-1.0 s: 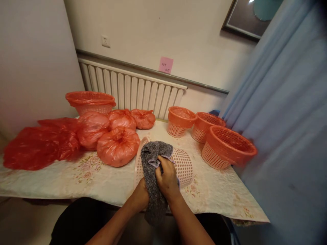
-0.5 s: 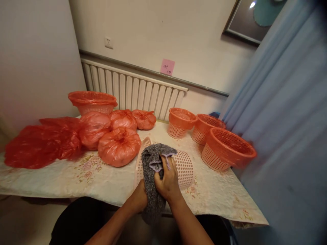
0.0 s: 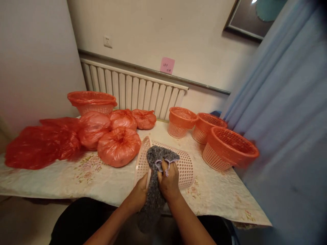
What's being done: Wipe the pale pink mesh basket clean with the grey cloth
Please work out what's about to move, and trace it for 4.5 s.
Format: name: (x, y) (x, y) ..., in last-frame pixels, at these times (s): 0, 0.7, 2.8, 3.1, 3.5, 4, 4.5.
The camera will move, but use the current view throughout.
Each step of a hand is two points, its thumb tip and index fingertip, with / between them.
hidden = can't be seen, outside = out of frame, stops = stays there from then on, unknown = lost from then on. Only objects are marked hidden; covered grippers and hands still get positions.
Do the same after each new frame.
grey cloth with lilac trim: (156, 178) (160, 175) (157, 180) (151, 172) (154, 179) (162, 183) (179, 185)
right hand: (162, 168)/(160, 159) (162, 176)/(162, 164) (147, 190)/(154, 177) (151, 161)/(148, 151) (154, 157)/(151, 148) (171, 162)/(166, 153) (190, 171)/(189, 162)

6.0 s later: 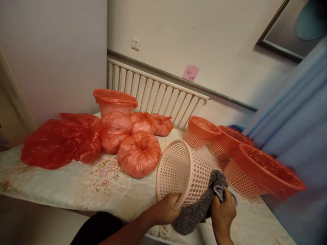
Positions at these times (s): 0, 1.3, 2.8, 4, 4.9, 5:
pale pink mesh basket: (188, 175) (187, 175) (188, 171) (203, 179) (200, 184) (200, 185)
grey cloth with lilac trim: (202, 203) (196, 211) (190, 207) (190, 193) (213, 204) (213, 206)
left hand: (181, 210)/(195, 206) (181, 207)/(191, 207) (183, 210)/(192, 209) (195, 196)/(194, 194) (194, 209)/(193, 197) (194, 211)/(195, 198)
right hand: (217, 193)/(219, 185) (208, 204)/(211, 195) (199, 209)/(199, 195) (192, 184)/(189, 170) (228, 183)/(222, 175) (228, 186)/(223, 178)

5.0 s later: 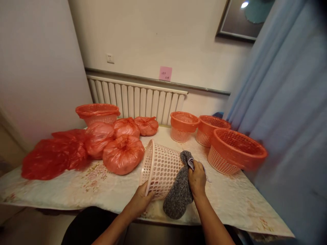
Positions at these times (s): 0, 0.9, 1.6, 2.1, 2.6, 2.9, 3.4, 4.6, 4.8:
pale pink mesh basket: (165, 170) (168, 168) (167, 171) (168, 169) (168, 171) (171, 173) (171, 174) (169, 173) (169, 172)
grey cloth with lilac trim: (181, 186) (157, 191) (183, 192) (149, 188) (159, 187) (161, 191) (194, 188) (188, 192) (172, 192)
left hand: (156, 191)/(160, 182) (156, 187)/(161, 174) (158, 184)/(161, 180) (157, 191)/(159, 185) (158, 196)/(163, 186) (164, 185)/(164, 170) (163, 183)/(162, 172) (159, 190)/(161, 182) (160, 192)/(163, 184)
right hand: (193, 167)/(190, 162) (162, 179)/(158, 167) (194, 180)/(192, 172) (151, 191)/(148, 178) (159, 155)/(156, 149) (165, 164)/(161, 158) (206, 172)/(202, 167) (200, 179)/(197, 178) (178, 189)/(175, 184)

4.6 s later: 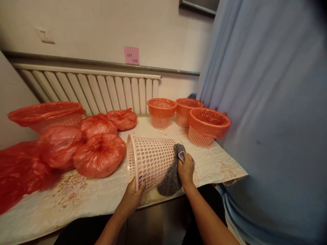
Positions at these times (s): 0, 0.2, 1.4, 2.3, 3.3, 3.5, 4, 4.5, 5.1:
pale pink mesh basket: (153, 162) (152, 161) (153, 164) (153, 166) (149, 169) (152, 168) (154, 164) (153, 166) (151, 167)
grey cloth with lilac trim: (173, 173) (157, 178) (176, 173) (140, 188) (165, 181) (177, 175) (142, 188) (148, 186) (172, 172)
left hand: (145, 181)/(147, 172) (146, 182)/(148, 173) (144, 186)/(145, 177) (142, 195)/(147, 185) (145, 191)/(147, 180) (145, 190)/(147, 179) (142, 189)/(146, 176) (147, 190)/(149, 177) (145, 183)/(146, 173)
right hand: (182, 159)/(179, 158) (163, 174)/(159, 170) (184, 154)/(182, 152) (133, 160)/(128, 153) (172, 156)/(167, 152) (186, 157)/(182, 154) (144, 175)/(140, 170) (145, 156)/(143, 155) (176, 150)/(173, 148)

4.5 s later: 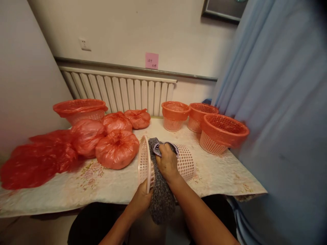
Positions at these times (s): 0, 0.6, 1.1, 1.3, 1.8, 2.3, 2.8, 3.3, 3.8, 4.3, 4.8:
pale pink mesh basket: (166, 164) (164, 164) (166, 162) (166, 162) (164, 163) (164, 158) (165, 164) (165, 163) (164, 165) (165, 161) (160, 161)
grey cloth with lilac trim: (160, 181) (183, 173) (164, 177) (158, 180) (188, 173) (158, 185) (157, 183) (152, 182) (186, 177) (157, 185) (178, 170)
left hand: (159, 185)/(162, 173) (158, 178)/(158, 170) (156, 181)/(159, 175) (155, 185)/(157, 181) (157, 188)/(160, 184) (157, 181)/(159, 175) (162, 195)/(165, 194) (157, 185)/(160, 172) (156, 186)/(158, 173) (155, 186)/(160, 176) (156, 187)/(161, 181)
right hand: (160, 153)/(157, 152) (188, 152)/(186, 149) (171, 173)/(167, 168) (161, 168)/(157, 161) (195, 154)/(193, 152) (163, 183)/(160, 177) (152, 160)/(151, 160) (158, 168)/(155, 170) (194, 157)/(191, 156) (160, 171)/(158, 171) (181, 147)/(181, 146)

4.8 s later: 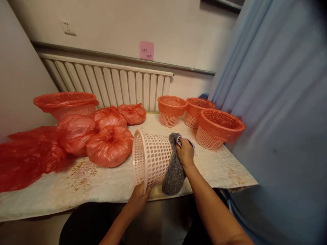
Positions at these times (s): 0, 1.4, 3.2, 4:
pale pink mesh basket: (157, 159) (149, 144) hidden hidden
grey cloth with lilac trim: (175, 167) (171, 162) (132, 174) (139, 165)
left hand: (153, 185)/(157, 179) (143, 165)/(148, 160) unknown
right hand: (178, 144)/(178, 143) (180, 148)/(180, 149) (139, 163)/(139, 160) (146, 142)/(146, 141)

